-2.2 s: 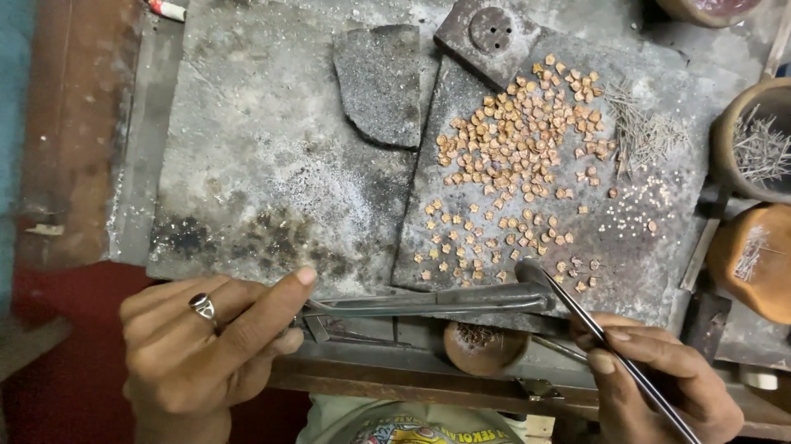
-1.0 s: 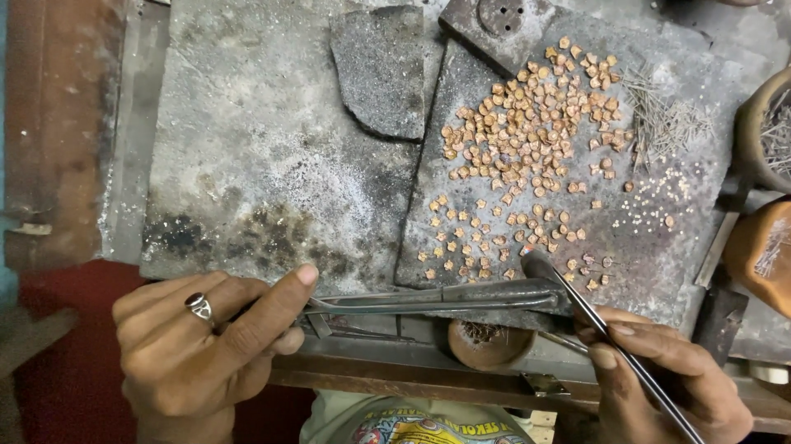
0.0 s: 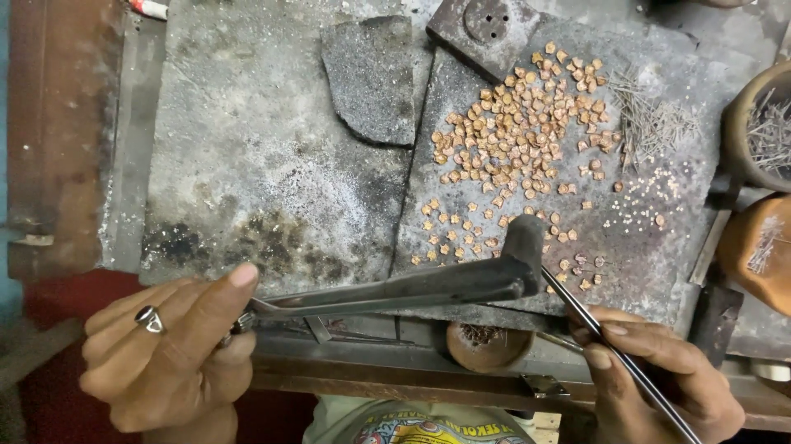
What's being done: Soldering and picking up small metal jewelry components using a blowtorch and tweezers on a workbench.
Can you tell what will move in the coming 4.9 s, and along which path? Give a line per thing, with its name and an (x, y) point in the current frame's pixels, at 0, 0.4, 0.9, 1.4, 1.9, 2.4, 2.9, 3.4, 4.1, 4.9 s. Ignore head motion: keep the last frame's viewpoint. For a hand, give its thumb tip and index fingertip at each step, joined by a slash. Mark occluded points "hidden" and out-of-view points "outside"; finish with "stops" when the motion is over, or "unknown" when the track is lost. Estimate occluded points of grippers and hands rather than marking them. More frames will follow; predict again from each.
metal blowtorch: (402, 292) (438, 318) (420, 303) (399, 306) (396, 298) (400, 299) (415, 302) (430, 311) (437, 304) (433, 280)
long steel tweezers: (620, 355) (663, 364) (692, 359) (703, 314) (706, 325) (698, 321) (722, 354) (714, 318) (709, 323) (767, 356)
left hand: (249, 339)/(239, 272) (287, 353)/(285, 287) (273, 336)/(268, 279) (251, 329)/(247, 285) (261, 329)/(250, 280) (258, 332)/(252, 283) (265, 322)/(263, 279) (287, 327)/(284, 285) (286, 312)/(295, 277) (299, 336)/(303, 256)
right hand: (597, 343)/(608, 332) (651, 366)/(662, 352) (681, 369)/(702, 349) (652, 310)/(659, 281) (650, 317)/(659, 293) (642, 312)/(655, 283) (683, 334)/(674, 319) (698, 303)/(697, 293) (670, 317)/(683, 284) (720, 334)/(726, 302)

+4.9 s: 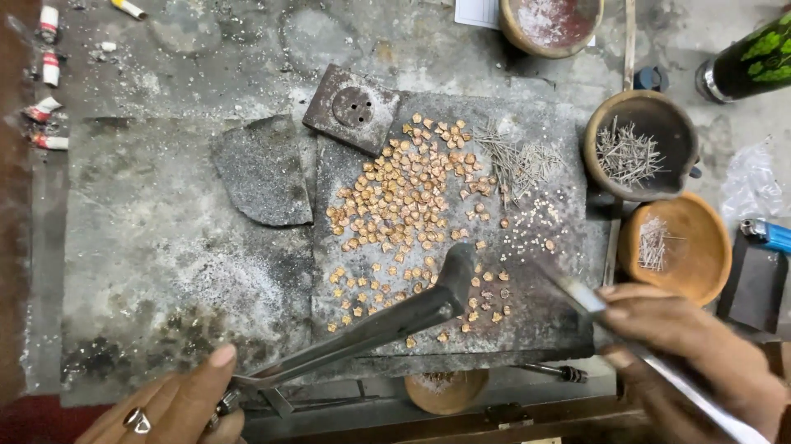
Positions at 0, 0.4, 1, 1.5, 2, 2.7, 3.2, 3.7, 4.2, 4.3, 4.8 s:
metal blowtorch: (368, 335) (412, 330) (422, 338) (426, 339) (433, 334) (423, 321) (436, 326) (442, 322) (444, 322) (444, 322) (421, 324)
long steel tweezers: (649, 358) (685, 248) (680, 339) (679, 355) (678, 356) (639, 356) (634, 351) (634, 350) (631, 350) (631, 349) (627, 359)
left hand: (244, 420)/(227, 343) (281, 421)/(267, 327) (290, 392)/(281, 331) (288, 393)/(296, 332) (307, 368)/(300, 335) (302, 382)/(310, 331) (317, 378)/(326, 334) (325, 374)/(334, 328) (332, 373)/(335, 329) (331, 373)/(336, 328) (276, 362)/(292, 338)
right hand: (611, 344)/(610, 312) (657, 246)/(673, 230) (676, 346)/(677, 325) (667, 350)/(682, 345) (664, 353)/(675, 347) (606, 339)/(618, 340) (595, 332)/(615, 329) (594, 328)/(612, 326) (591, 332)/(611, 328) (591, 331)/(609, 329) (598, 346)/(615, 342)

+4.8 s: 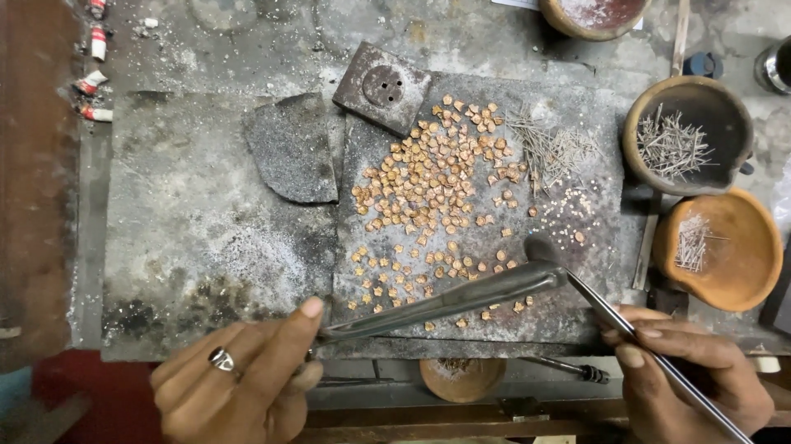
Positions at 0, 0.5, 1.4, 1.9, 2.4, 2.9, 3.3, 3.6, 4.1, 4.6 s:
metal blowtorch: (442, 305) (450, 328) (453, 330) (457, 331) (459, 331) (434, 320) (411, 318) (409, 326) (414, 321) (428, 321)
long steel tweezers: (658, 358) (644, 360) (650, 363) (653, 366) (651, 365) (652, 366) (658, 350) (717, 304) (713, 271) (724, 276)
left hand: (298, 331)/(315, 308) (332, 359)/(336, 319) (334, 364)/(340, 320) (335, 365)/(343, 321) (337, 369)/(346, 321) (286, 375)/(285, 316) (262, 356)/(259, 308) (286, 376)/(270, 309) (300, 365)/(273, 307) (294, 346)/(293, 316)
right hand: (626, 343)/(645, 340) (625, 355)/(637, 349) (626, 357)/(643, 351) (623, 354)/(642, 352) (622, 355)/(640, 352) (624, 356)/(637, 350) (631, 341)/(654, 333) (671, 280)/(707, 279) (681, 269)/(702, 247) (728, 300)/(733, 286)

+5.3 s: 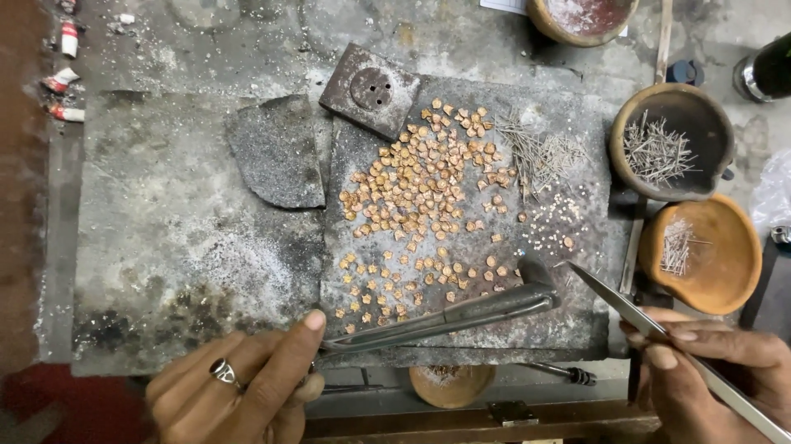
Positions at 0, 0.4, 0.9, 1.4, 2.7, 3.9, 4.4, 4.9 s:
metal blowtorch: (439, 322) (442, 320) (441, 320) (452, 317) (448, 322) (426, 341) (425, 340) (426, 351)
long steel tweezers: (676, 349) (654, 351) (654, 350) (650, 348) (639, 341) (622, 349) stops
left hand: (312, 353)/(316, 319) (318, 362)/(321, 318) (317, 352)/(322, 317) (331, 361)/(336, 315) (329, 363)/(330, 317) (296, 365)/(301, 332) (291, 365)/(298, 330) (298, 377)/(301, 338)
right hand: (659, 338)/(686, 339) (629, 336)/(647, 343) (619, 326)/(636, 330) (616, 325)/(634, 328) (613, 326)/(631, 327) (600, 347)/(615, 341) (604, 349)/(616, 340) (608, 351)/(619, 342)

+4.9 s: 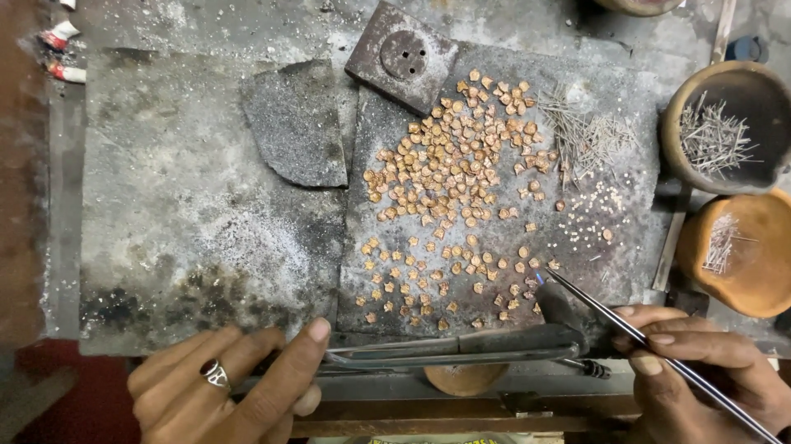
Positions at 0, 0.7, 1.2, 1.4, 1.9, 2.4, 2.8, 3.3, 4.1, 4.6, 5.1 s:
metal blowtorch: (455, 349) (456, 343) (457, 342) (453, 342) (451, 343) (457, 342) (459, 341) (413, 331) (404, 324) stops
long steel tweezers: (661, 354) (658, 353) (660, 354) (668, 361) (670, 362) (659, 354) (660, 353) (666, 359) (658, 361) (669, 364) (729, 339)
left hand: (317, 371)/(321, 330) (321, 370)/(324, 328) (319, 362)/(322, 328) (310, 363)/(316, 325) (303, 363)/(310, 324) (326, 368)/(326, 327) (325, 371)/(327, 326) (251, 382)/(246, 316) (241, 372)/(233, 319) (242, 367)/(241, 317) (261, 362)/(246, 303)
right hand: (642, 353)/(655, 344) (640, 357)/(654, 347) (641, 356)/(655, 346) (641, 354)/(652, 348) (637, 350)/(651, 345) (638, 352)/(654, 346) (637, 350)/(653, 347) (637, 347)/(653, 345) (634, 357)/(645, 350) (636, 354)/(656, 347) (741, 343)/(750, 328)

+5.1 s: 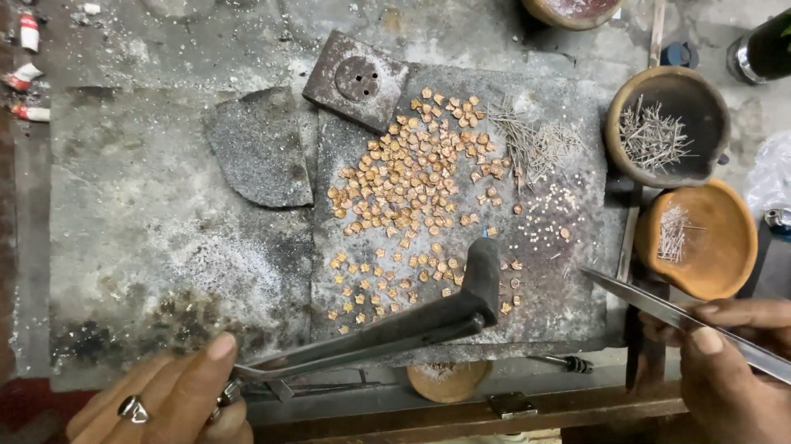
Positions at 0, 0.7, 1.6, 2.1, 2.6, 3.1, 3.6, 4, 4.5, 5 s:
metal blowtorch: (377, 338) (396, 331) (444, 324) (444, 324) (447, 327) (401, 340) (412, 340) stops
long steel tweezers: (690, 326) (674, 233) (647, 336) (643, 333) (641, 333) (616, 335) stops
left hand: (241, 385)/(220, 327) (257, 389)/(257, 336) (319, 374)/(325, 326) (319, 369)/(323, 323) (322, 382)/(324, 327) (260, 388)/(264, 338) (279, 381)/(283, 339) (282, 387)/(282, 336) (288, 378)/(283, 337) (286, 387)/(286, 338)
right hand: (699, 329)/(707, 313) (654, 227)/(685, 246) (620, 314)/(648, 320) (619, 317)/(646, 323) (622, 313)/(647, 320) (600, 328)/(619, 332) (595, 332)/(619, 334) (598, 327)/(624, 334) stops

